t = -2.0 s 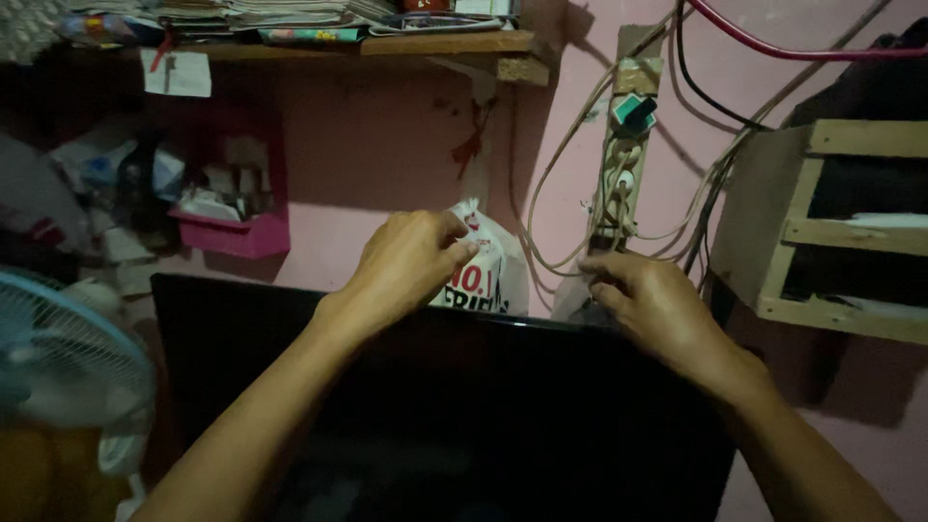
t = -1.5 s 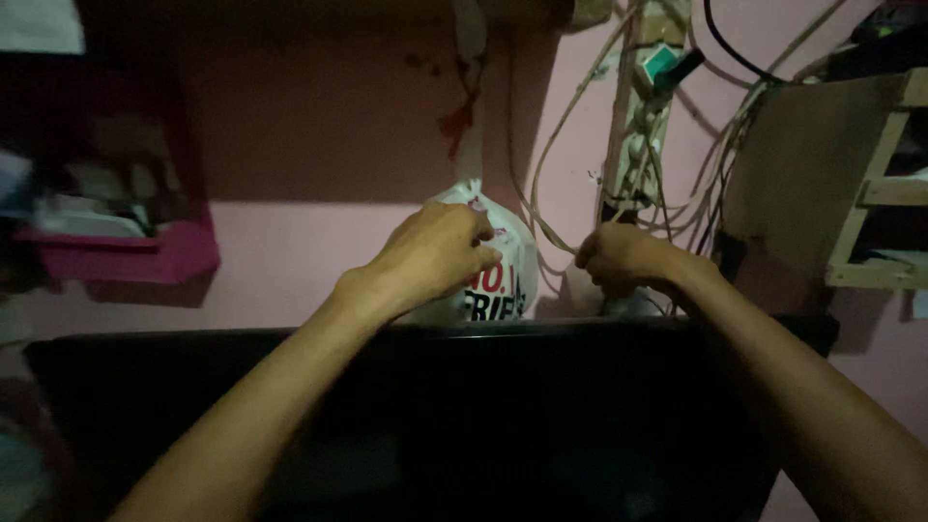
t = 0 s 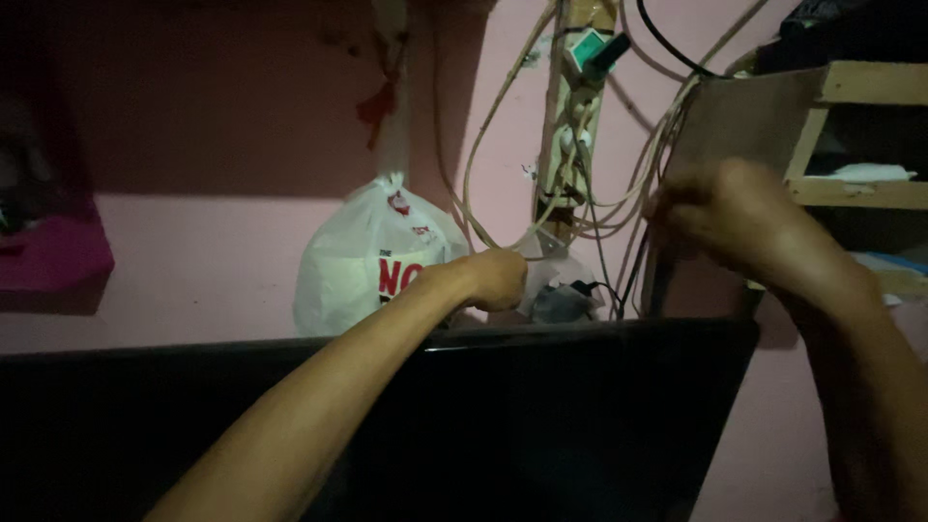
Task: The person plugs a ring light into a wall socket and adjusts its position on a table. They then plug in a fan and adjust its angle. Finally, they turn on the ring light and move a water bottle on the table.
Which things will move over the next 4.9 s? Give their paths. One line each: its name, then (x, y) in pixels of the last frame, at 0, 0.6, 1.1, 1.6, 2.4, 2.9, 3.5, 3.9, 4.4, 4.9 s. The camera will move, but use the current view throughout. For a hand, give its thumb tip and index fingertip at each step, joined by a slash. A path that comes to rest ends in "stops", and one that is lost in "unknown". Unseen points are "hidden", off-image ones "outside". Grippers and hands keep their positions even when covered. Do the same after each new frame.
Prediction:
black power plug with cord: hidden hidden hidden hidden (529, 191) (533, 62) (581, 7) (556, 9) (498, 13) outside
left hand: (508, 294)/(503, 296) (516, 308)/(511, 310) (543, 294)/(545, 285) (534, 287)/(534, 286) (516, 184)/(503, 182) (521, 44)/(513, 40) outside (552, 36)/(554, 22) (474, 3)/outside outside
right hand: (658, 223)/(649, 219) (584, 293)/(574, 298) (585, 287)/(579, 287) (593, 295)/(597, 294) (594, 279)/(575, 266) (615, 201)/(611, 190) (639, 123)/(634, 118) (658, 113)/(657, 101) (429, 301)/(418, 266) (227, 248)/(227, 261)

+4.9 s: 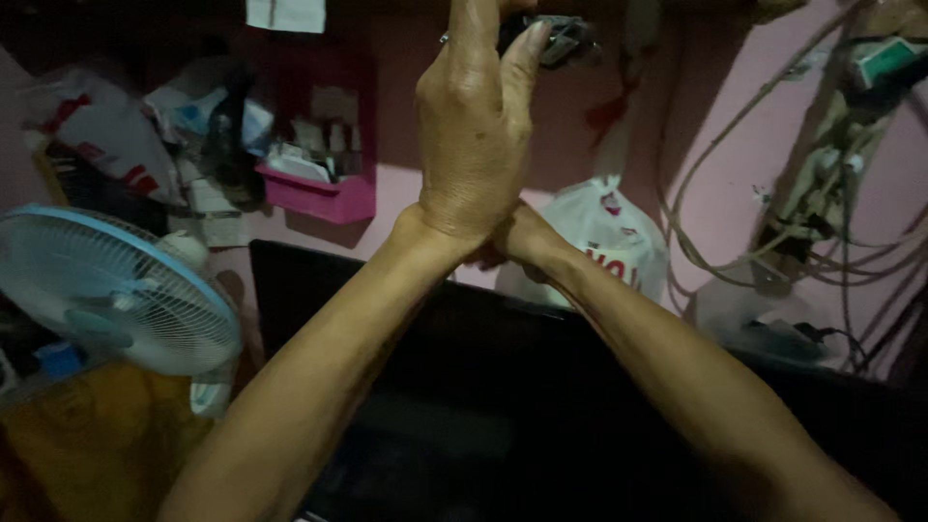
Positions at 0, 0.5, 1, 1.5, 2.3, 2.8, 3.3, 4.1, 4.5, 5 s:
black power plug with cord: (563, 39) outside outside outside (856, 19) (850, 28) (852, 30) (906, 25) stops
left hand: (542, 21)/outside (736, 6)/outside outside outside (808, 5)/(809, 1) (827, 3)/(815, 5) (843, 10)/(827, 13) (838, 39)/(847, 16) (830, 110)/(820, 90) (847, 163)/(822, 146)
right hand: (471, 217)/(466, 226) (594, 131)/(582, 132) (720, 165)/(711, 157) outside (885, 119)/(900, 79) (873, 123)/(857, 94) (876, 127)/(868, 78) (923, 167)/outside outside outside

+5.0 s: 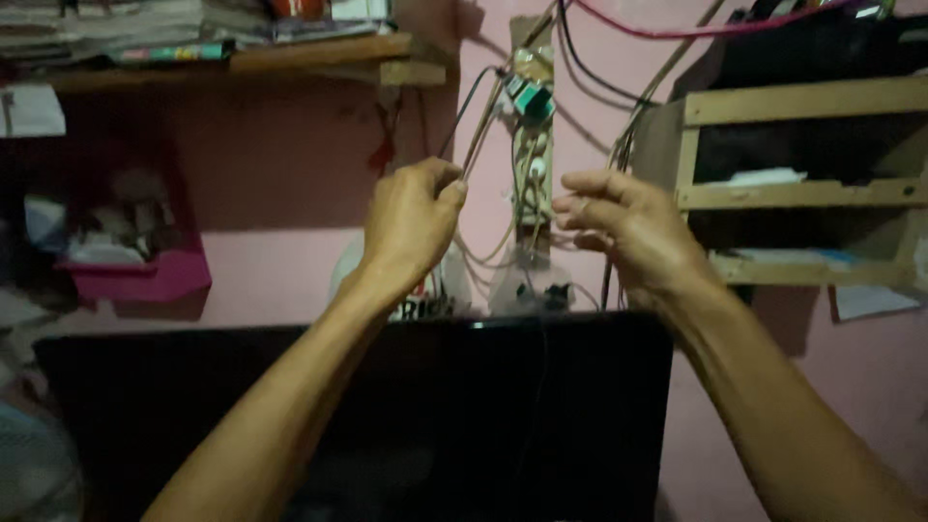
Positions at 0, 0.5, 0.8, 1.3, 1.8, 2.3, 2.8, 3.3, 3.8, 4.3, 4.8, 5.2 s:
blue and white standing fan: (29, 457) (29, 457) (29, 457) (29, 457) (29, 457) (29, 457) (29, 457) (29, 457) (29, 457) (29, 457) outside outside
left hand: (462, 183)/(458, 173) (218, 244)/(231, 245) outside outside outside outside outside outside outside outside outside outside
right hand: (577, 208)/(568, 188) (361, 244)/(352, 240) (98, 351)/(93, 350) outside outside outside/(107, 511) outside/(94, 517) outside/(136, 521) (146, 505)/(147, 508) (178, 429)/(178, 436) (11, 396)/(53, 372) (26, 382)/(71, 356)

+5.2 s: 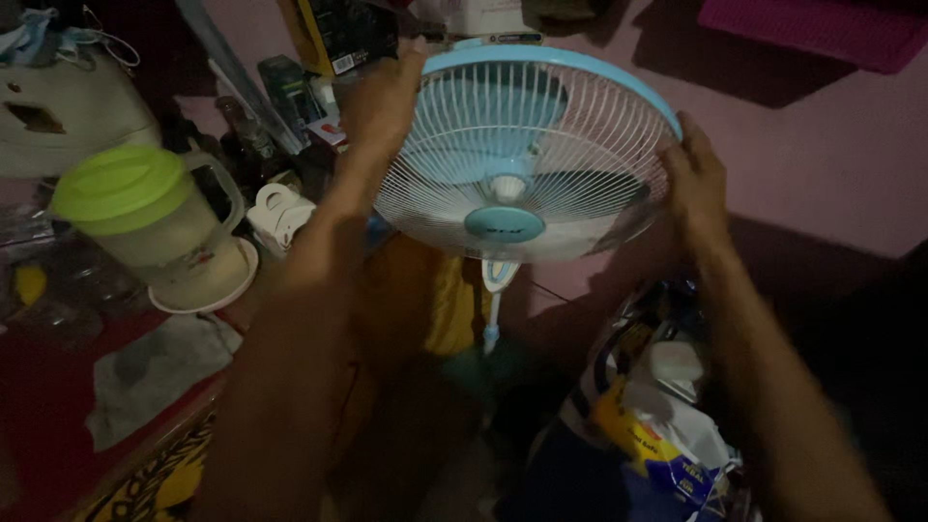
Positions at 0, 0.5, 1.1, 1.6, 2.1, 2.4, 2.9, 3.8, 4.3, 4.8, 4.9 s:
left hand: (418, 48)/(411, 96) (428, 58)/(420, 77) (420, 61)/(411, 84) (433, 49)/(411, 45) (569, 47)/(551, 19) outside unknown
right hand: (666, 145)/(684, 117) (680, 123)/(688, 99) (695, 112)/(689, 114) (734, 129)/(727, 135) (821, 174)/(797, 151) outside unknown

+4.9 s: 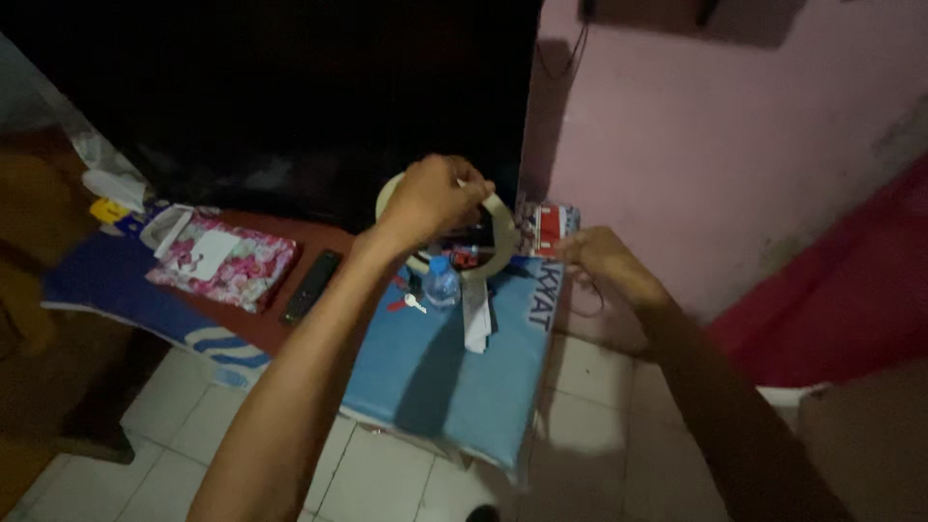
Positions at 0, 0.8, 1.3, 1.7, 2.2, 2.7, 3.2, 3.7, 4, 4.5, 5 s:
left hand: (489, 184)/(481, 187) (513, 177)/(503, 183) (511, 183)/(502, 192) (516, 178)/(506, 189) (506, 184)/(497, 192) (488, 197)/(482, 209) (480, 199)/(476, 203) (493, 192)/(490, 201) (497, 196)/(494, 207) (509, 193)/(505, 201) (505, 191)/(500, 195)
right hand: (563, 248)/(556, 252) (535, 275)/(525, 263) (513, 278)/(520, 272) (525, 275)/(522, 271) (511, 273)/(511, 265) (519, 274)/(517, 266) (527, 274)/(513, 265) (528, 274)/(522, 265) (535, 280)/(527, 261) (542, 277)/(534, 264) (529, 276)/(522, 265)

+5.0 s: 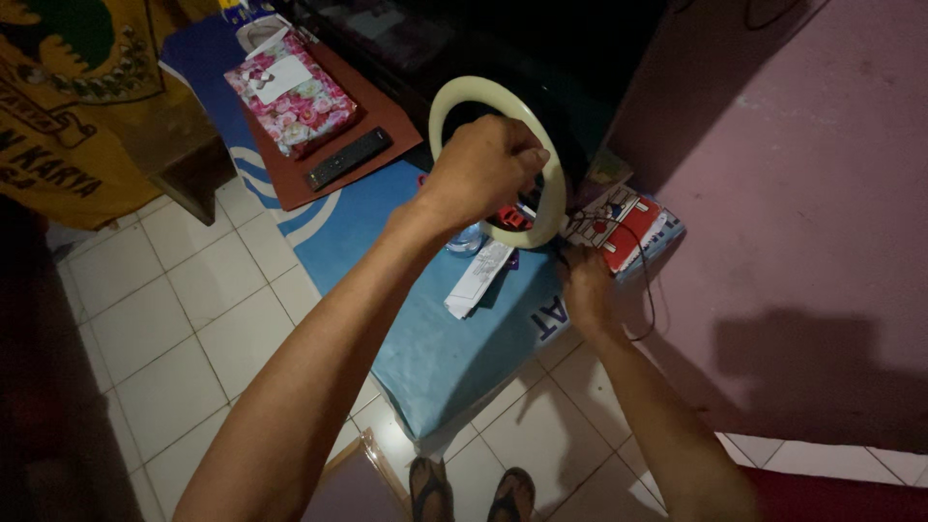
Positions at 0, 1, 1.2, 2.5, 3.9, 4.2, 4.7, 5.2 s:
white ring light: (499, 162) (499, 162) (499, 162) (499, 162) (483, 175) (479, 176) stops
left hand: (541, 153)/(541, 155) (519, 141)/(520, 152) (519, 137)/(520, 145) (545, 113)/(544, 118) (480, 152)/(496, 107) (465, 169)/(488, 108) (458, 168)/(478, 113) (457, 170)/(467, 124)
right hand: (566, 267)/(566, 251) (561, 265)/(563, 248) (562, 269)/(563, 247) (630, 260)/(631, 250) (594, 252)/(583, 241) (577, 258)/(566, 249) (594, 251)/(580, 240) (579, 268)/(572, 242)

